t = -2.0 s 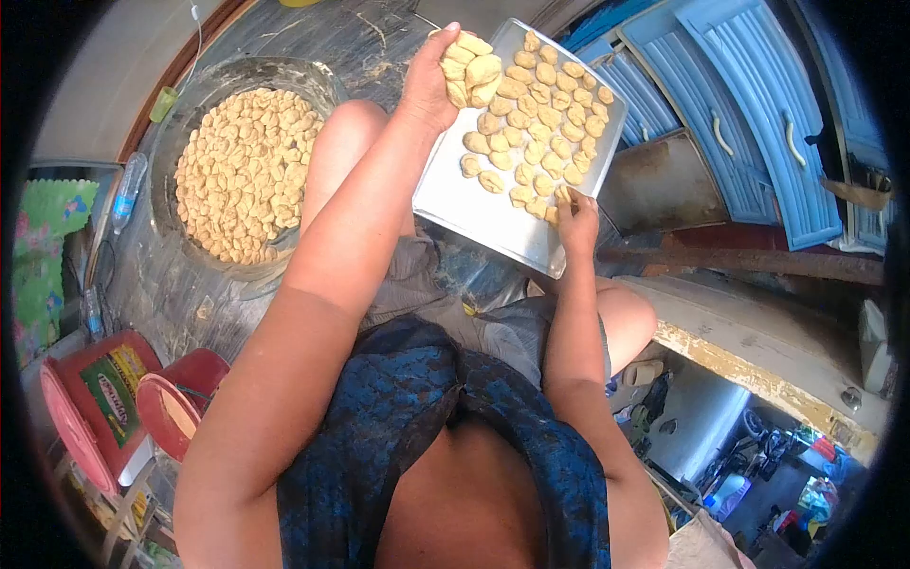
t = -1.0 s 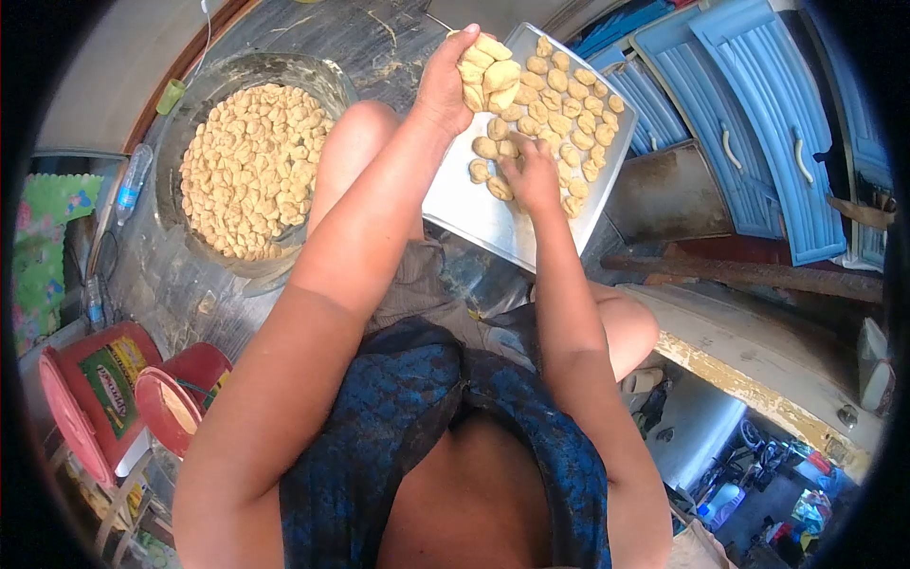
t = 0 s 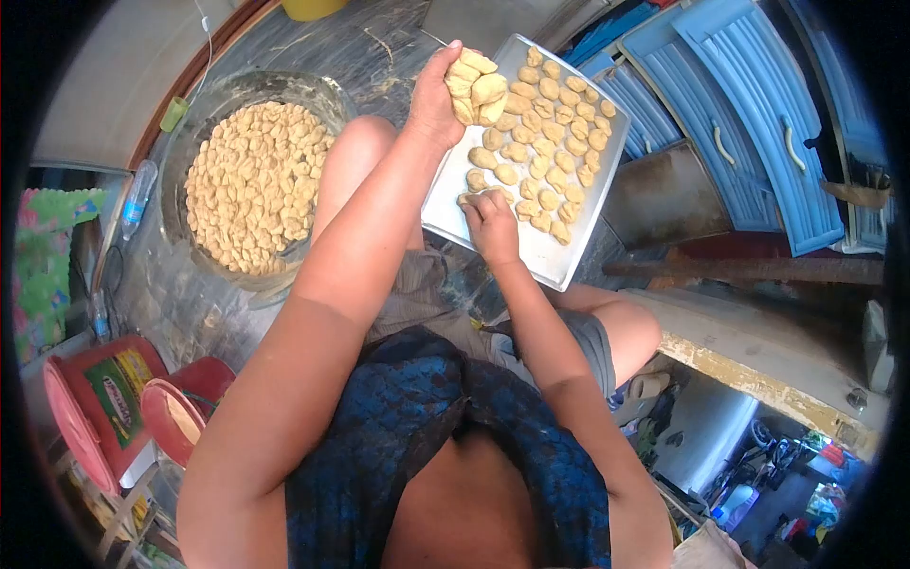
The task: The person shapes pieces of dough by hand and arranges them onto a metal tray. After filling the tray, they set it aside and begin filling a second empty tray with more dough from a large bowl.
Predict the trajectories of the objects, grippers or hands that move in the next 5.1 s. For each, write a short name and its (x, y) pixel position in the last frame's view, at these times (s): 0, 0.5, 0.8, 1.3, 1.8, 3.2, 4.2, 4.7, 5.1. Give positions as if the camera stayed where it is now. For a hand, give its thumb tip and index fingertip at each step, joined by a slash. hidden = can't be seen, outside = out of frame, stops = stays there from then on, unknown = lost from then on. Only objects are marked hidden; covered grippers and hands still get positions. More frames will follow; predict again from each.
handful of dough pieces: (476, 88) (472, 93) (486, 109) (496, 120) (499, 126) (505, 174) (507, 201) (519, 232) (505, 247)
oval dough piece: hidden hidden hidden (519, 193) hidden (486, 213) stops
left hand: (455, 46)/(477, 57) (448, 47)/(476, 59) (468, 61)/(495, 76) (487, 70)/(508, 86) (498, 76)/(518, 96) (534, 139)/(529, 151) (536, 153)/(545, 186) (551, 223)/(550, 218) (530, 210)/(534, 230)
right hand: (468, 204)/(472, 200) (464, 197)/(473, 177) (512, 155)/(532, 130) (509, 197)/(528, 192) (461, 212)/(462, 190) (527, 221)/(542, 201) (532, 200)/(545, 177) (560, 230)/(561, 214) (556, 238)/(562, 230)

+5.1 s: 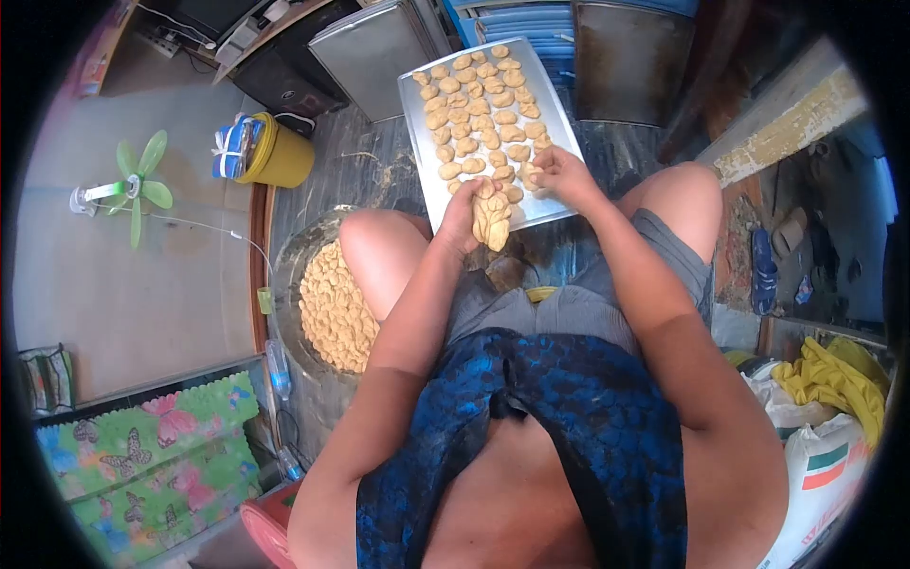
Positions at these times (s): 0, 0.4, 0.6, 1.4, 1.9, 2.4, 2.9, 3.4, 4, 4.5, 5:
handful of dough pieces: (492, 216) (504, 229) (511, 239) (505, 233) (504, 231) (511, 227) (523, 222) (525, 222) (520, 222) (478, 206) (483, 206)
oval dough piece: hidden hidden (518, 205) (550, 182) stops
left hand: (481, 177)/(503, 186) (499, 189)/(518, 197) (509, 192)/(529, 204) (508, 194)/(520, 201) (508, 191)/(519, 198) (518, 191)/(529, 198) (528, 188)/(538, 194) (532, 187)/(541, 195) (523, 189)/(531, 196) (469, 169)/(482, 171) (478, 169)/(488, 172)
right hand: (529, 176)/(532, 166) (525, 198)/(518, 183) (524, 211)/(508, 190) (548, 183)/(550, 163) (547, 152)/(548, 138) (530, 133)/(540, 120) (536, 114)/(524, 110) (521, 95)/(522, 85) (516, 95)/(517, 90) (533, 193)/(531, 190) (560, 175)/(551, 162)

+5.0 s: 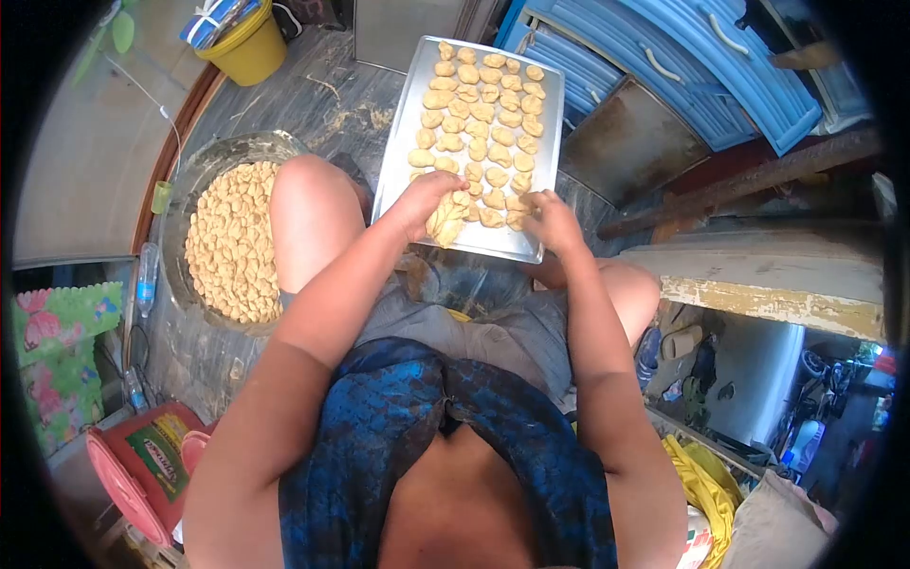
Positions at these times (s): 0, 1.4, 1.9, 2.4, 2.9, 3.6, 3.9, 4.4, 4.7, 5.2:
handful of dough pieces: (448, 218) (444, 200) (429, 218) (362, 161) (343, 144) (359, 156) (368, 143) (369, 174) (409, 214) (221, 166)
small dough piece: hidden hidden hidden hidden hidden hidden hidden (421, 275) (422, 250) hidden
left hand: (463, 180)/(469, 187) (432, 164)/(446, 175) (423, 195)/(438, 193) (358, 146)/(371, 124) (334, 132)/(345, 121) (361, 147)/(368, 139) (375, 136)/(378, 127) (368, 159)/(380, 146) (404, 188)/(424, 184) (212, 136)/(208, 142)
right hand: (528, 220)/(526, 203) (443, 204)/(453, 183) (433, 221)/(440, 200) (458, 308)/(454, 301) (406, 308)/(405, 307) (382, 286)/(381, 284) (376, 303)/(375, 302) (435, 297)/(429, 293) (431, 255)/(419, 231) (482, 198)/(470, 164)

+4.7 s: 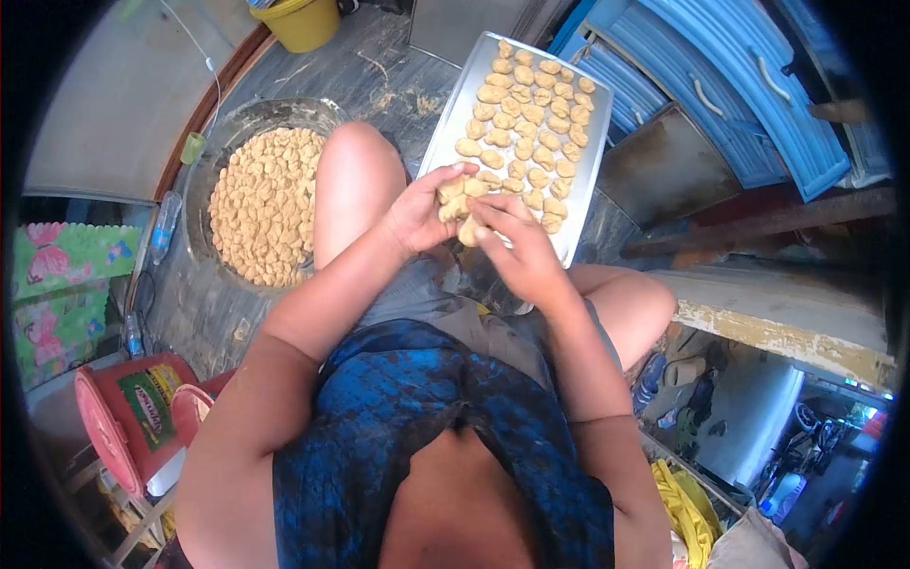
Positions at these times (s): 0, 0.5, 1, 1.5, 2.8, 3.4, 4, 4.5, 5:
handful of dough pieces: (458, 196) (271, 119) hidden hidden hidden hidden hidden hidden hidden
left hand: (457, 170)/(477, 170) (268, 87)/(260, 93) (510, 67)/(513, 58) (522, 78)/(524, 69) (505, 51)/(502, 39) (507, 64)/(507, 47) (535, 93)/(541, 85) (503, 76)/(504, 66) (502, 90)/(504, 76)
right hand: (477, 238)/(468, 213) (533, 192)/(526, 158) (579, 106)/(580, 97) (567, 94)/(573, 89) (585, 97)/(586, 91) (568, 107)/(567, 98) (588, 115)/(595, 108) (566, 106)/(573, 94) (540, 118)/(542, 106)

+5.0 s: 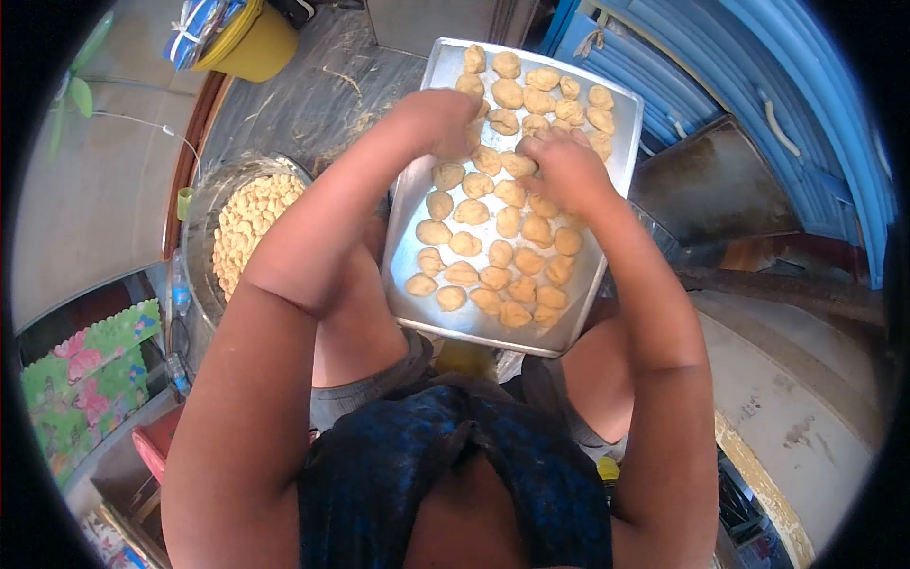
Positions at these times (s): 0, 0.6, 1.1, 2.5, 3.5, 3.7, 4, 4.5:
left hand: (466, 142)/(470, 113) (485, 153)/(496, 143) (518, 166)/(529, 150) (442, 178)/(448, 151) (459, 215)/(473, 190) (473, 210)/(482, 188) (494, 221)/(507, 199) (467, 198)/(468, 170)
right hand: (528, 174)/(530, 154) (561, 180)/(570, 161) (603, 198)/(609, 184) (527, 194)/(526, 177) (585, 216)/(596, 199) (553, 254)/(556, 236) (550, 228)/(551, 211) (574, 249)/(583, 233)

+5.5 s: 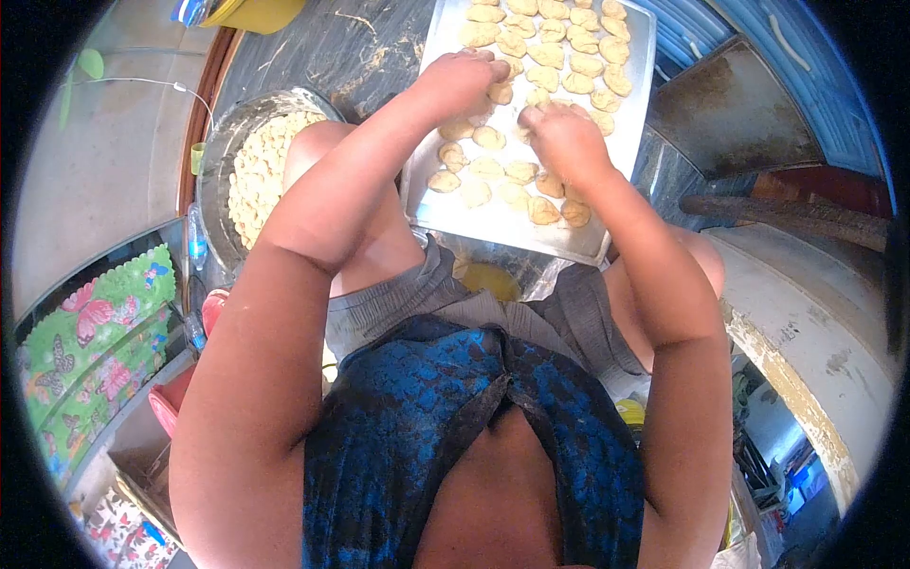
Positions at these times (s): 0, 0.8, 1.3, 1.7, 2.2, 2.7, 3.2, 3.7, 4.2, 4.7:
left hand: (486, 95)/(498, 77) (500, 117)/(501, 105) (525, 105)/(528, 93) (453, 137)/(457, 104) (458, 117)/(462, 101) (481, 152)/(485, 138) (451, 157)/(449, 133) (442, 147)/(449, 127) (466, 158)/(463, 137) (506, 199)/(509, 180)
right hand: (537, 133)/(534, 128) (576, 139)/(572, 123) (595, 162)/(594, 145) (607, 153)/(601, 145) (572, 162)/(571, 152) (535, 171)/(535, 151) (564, 173)/(570, 155) (591, 178)/(598, 159) (582, 200)/(584, 184) (558, 212)/(557, 197)

